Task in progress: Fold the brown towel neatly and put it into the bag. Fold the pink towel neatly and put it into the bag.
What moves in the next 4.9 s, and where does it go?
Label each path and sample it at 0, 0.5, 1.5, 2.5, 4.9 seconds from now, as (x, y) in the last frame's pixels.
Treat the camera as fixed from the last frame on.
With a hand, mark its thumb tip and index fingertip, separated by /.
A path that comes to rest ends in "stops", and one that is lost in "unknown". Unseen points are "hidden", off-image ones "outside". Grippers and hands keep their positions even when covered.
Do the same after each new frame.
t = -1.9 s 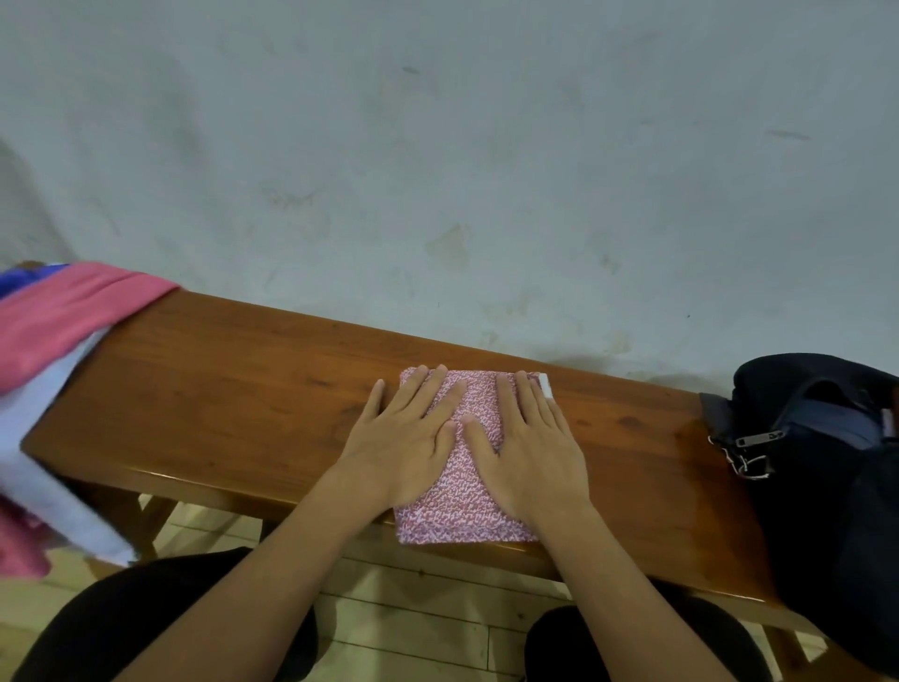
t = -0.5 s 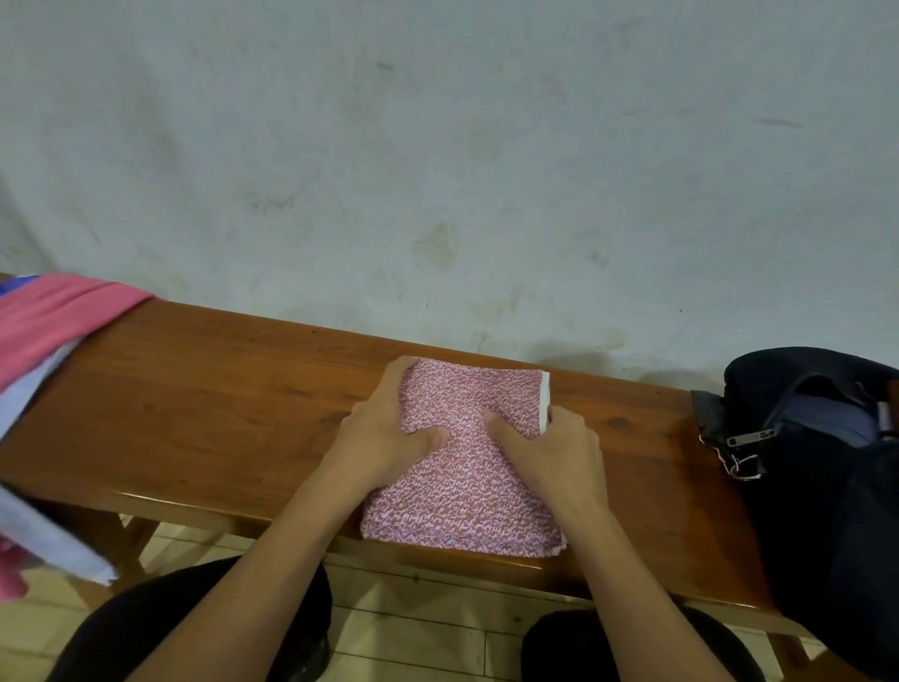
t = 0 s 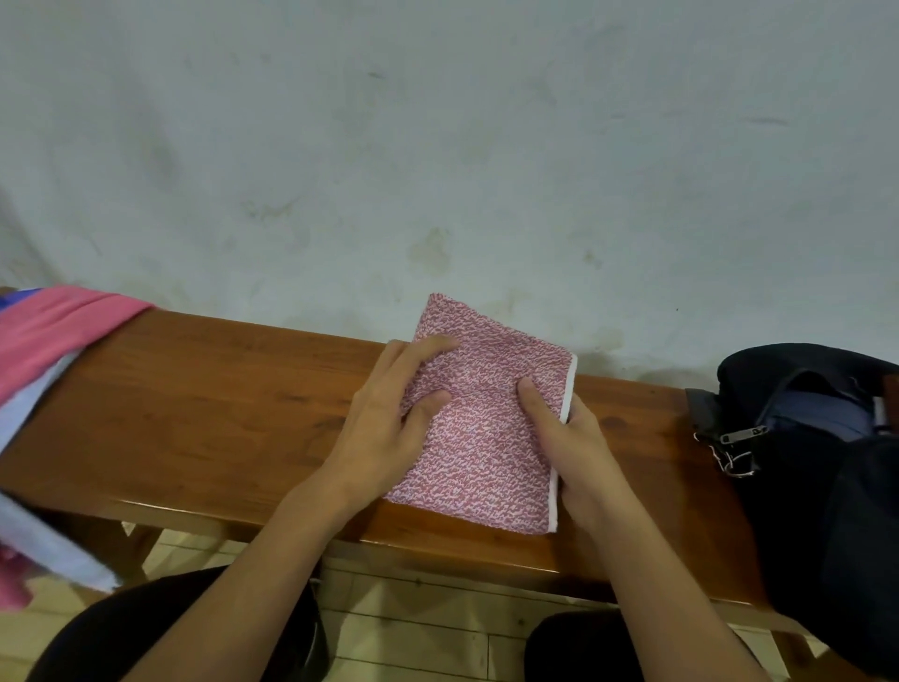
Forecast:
folded speckled reddish-brown towel: (479, 419) (470, 441) outside outside hidden
pink towel: (49, 332) (49, 332) hidden hidden outside
left hand: (447, 386)/(456, 345) (427, 398)/(438, 363) outside/(862, 277) outside outside
right hand: (521, 379)/(524, 377) (523, 409)/(512, 382) outside outside outside

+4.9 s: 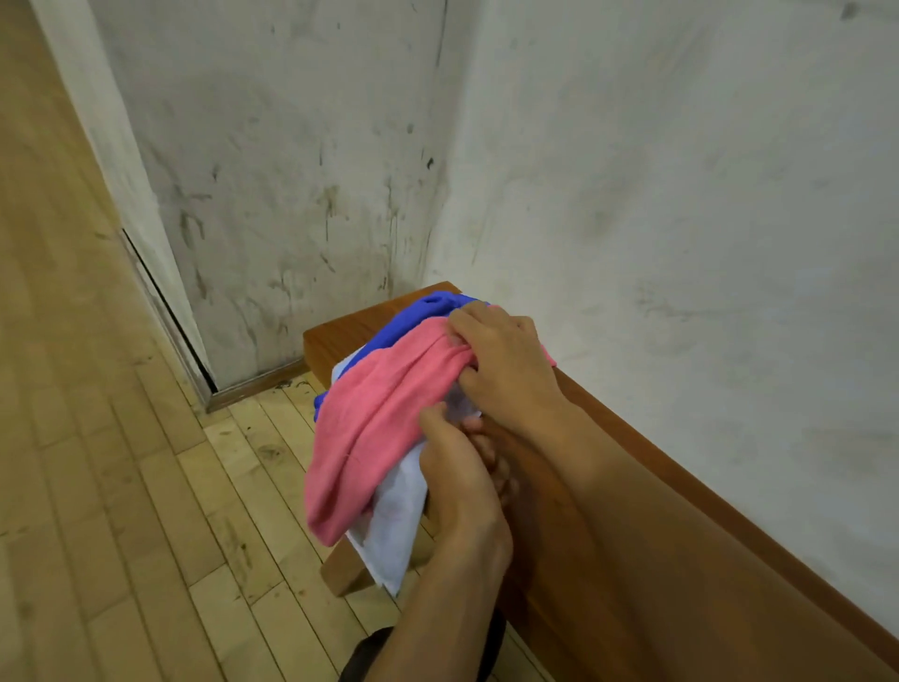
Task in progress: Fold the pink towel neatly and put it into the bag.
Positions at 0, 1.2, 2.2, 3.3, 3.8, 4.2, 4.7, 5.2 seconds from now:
pink towel: (393, 401) (668, 551) outside outside outside outside outside outside
left hand: (444, 380)/(480, 416) (658, 479)/(670, 484) (681, 498)/(635, 464) (794, 637)/(861, 666) outside outside outside outside
right hand: (467, 363)/(448, 333) (666, 609)/(708, 658) outside outside outside outside outside outside

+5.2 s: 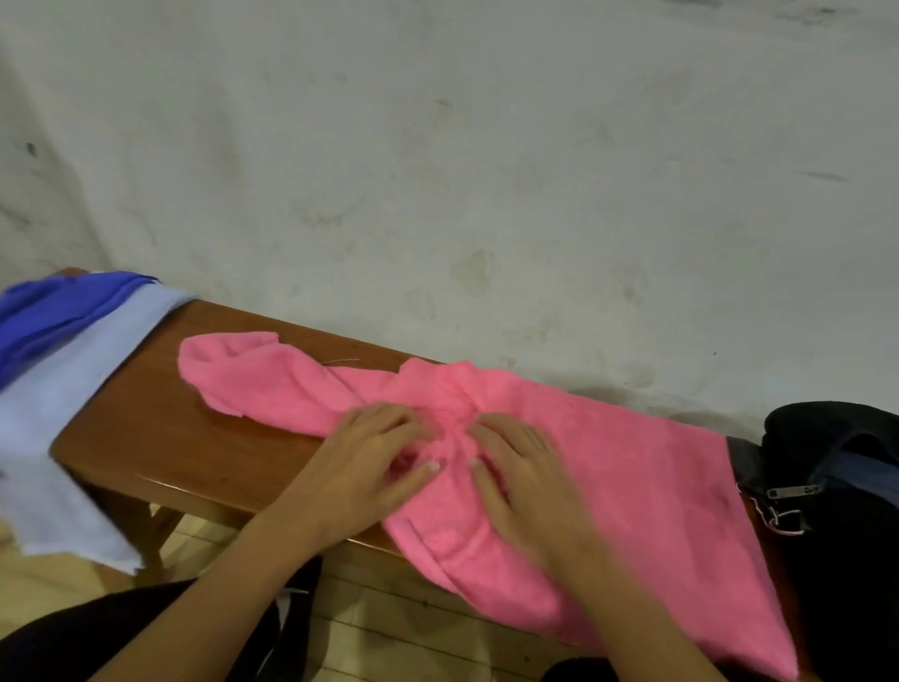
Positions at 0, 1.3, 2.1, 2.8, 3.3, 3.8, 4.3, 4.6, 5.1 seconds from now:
pink towel: (492, 485) (437, 451) (338, 454) (327, 449) (324, 445) (374, 439) (373, 432) (406, 451) (423, 462)
left hand: (442, 461)/(442, 432) (260, 400)/(253, 434) (105, 420)/(84, 428) (174, 380)/(170, 403) (194, 390)/(142, 349) (239, 417)/(156, 370) (274, 406)/(215, 357) (321, 451)/(291, 375) (343, 421)/(274, 361)
right hand: (473, 454)/(466, 428) (304, 381)/(304, 377) (258, 353)/(262, 352) (225, 326)/(259, 361) (250, 332)/(247, 305) (281, 364)/(310, 330) (298, 333)/(302, 314) (396, 408)/(424, 363) (408, 415)/(451, 373)

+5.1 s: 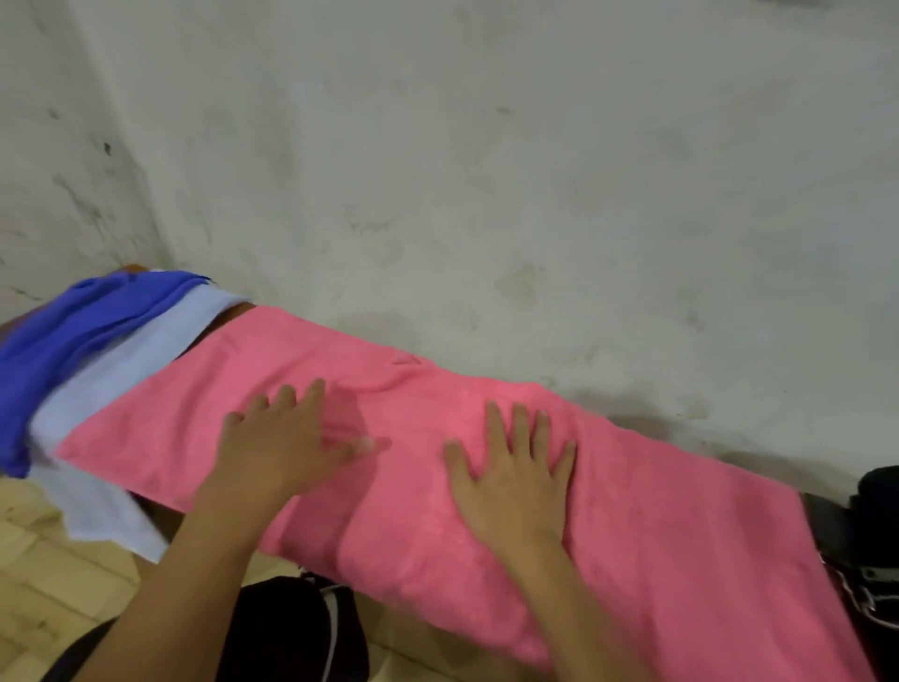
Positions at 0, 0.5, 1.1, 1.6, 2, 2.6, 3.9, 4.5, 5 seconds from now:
left hand: (384, 443)/(318, 373) (408, 441)/(379, 388) (425, 405)/(454, 384) (426, 339)/(438, 311) (476, 433)/(445, 369) (474, 405)/(454, 360) (546, 471)/(530, 405) (509, 437)/(499, 387) (313, 426)/(274, 379)
right hand: (451, 441)/(497, 397) (473, 438)/(503, 399) (512, 433)/(521, 406) (557, 408)/(572, 387) (603, 447)/(603, 424) (661, 456)/(655, 434) (661, 499)/(694, 459) (590, 479)/(615, 431) (444, 549)/(458, 472)

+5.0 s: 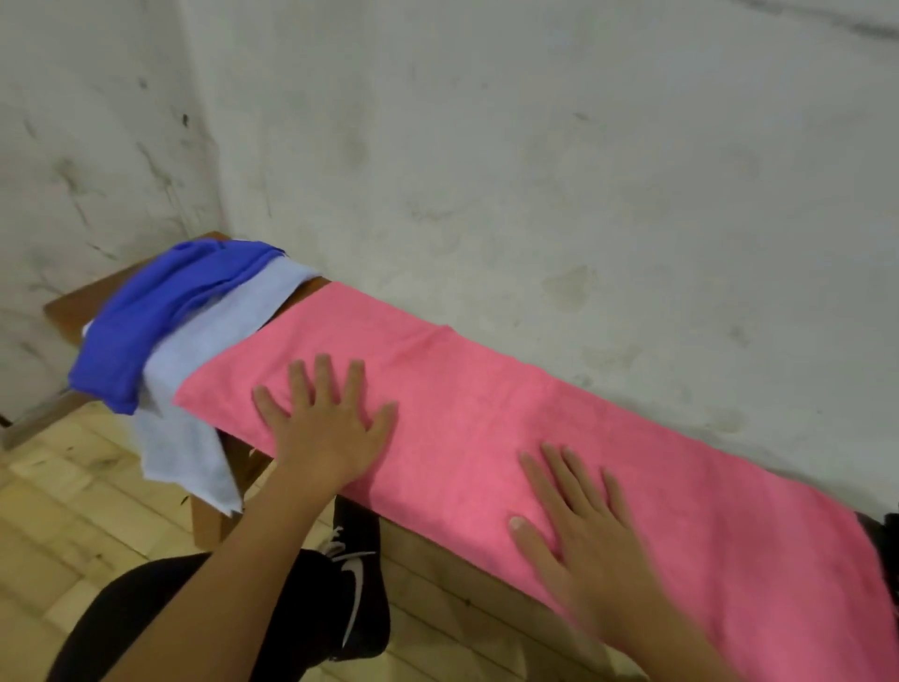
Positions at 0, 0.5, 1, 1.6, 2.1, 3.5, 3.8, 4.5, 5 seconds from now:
pink towel: (513, 471) (513, 471) (500, 456) (481, 449) (450, 448) (586, 492) (618, 498) (537, 489) (553, 469)
left hand: (394, 395)/(355, 350) (295, 356)/(254, 331) (270, 358)/(238, 340) (232, 366)/(220, 349) (283, 336)/(299, 321) (717, 449)/(719, 461) (892, 531)/(832, 543) (672, 559)/(648, 532) (544, 481)/(545, 486)
right hand: (516, 515)/(525, 450) (409, 426)/(415, 369) (366, 390)/(380, 344) (358, 347)/(330, 316) (332, 311)/(320, 310) (639, 316)/(629, 297) (772, 359)/(756, 336) (763, 486)/(770, 495) (715, 519)/(734, 510)

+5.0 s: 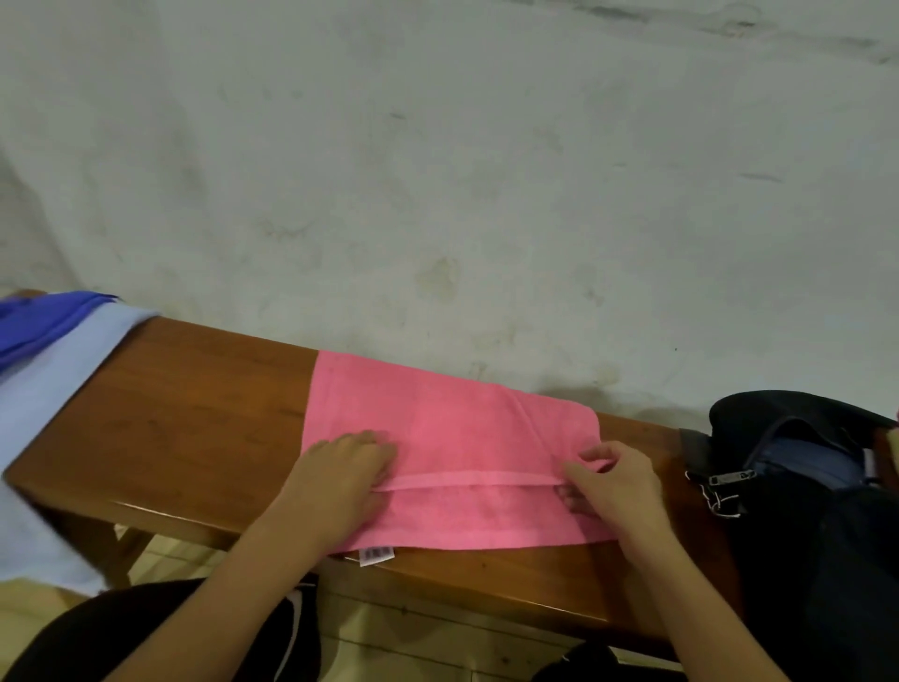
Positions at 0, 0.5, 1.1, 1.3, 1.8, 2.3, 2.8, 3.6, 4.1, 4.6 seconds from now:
pink towel: (452, 457) (457, 455) (456, 459) (464, 453) (469, 451) (468, 454) (471, 455) (471, 463) stops
left hand: (392, 474)/(381, 479) (341, 450)/(342, 446) (327, 439)/(331, 434) (336, 428)/(336, 435) (358, 424)/(334, 430) (354, 412)/(338, 395) (336, 436)/(346, 459) (327, 499)/(298, 509) (304, 482)/(317, 490) (298, 494)/(308, 481)
right hand: (561, 468)/(577, 456) (564, 475)/(589, 464) (600, 462)/(612, 446) (599, 468)/(590, 463) (596, 474)/(590, 476) (601, 475)/(595, 480) (626, 482)/(606, 504) (612, 538)/(633, 568) (629, 533)/(639, 552) (632, 534)/(640, 543)

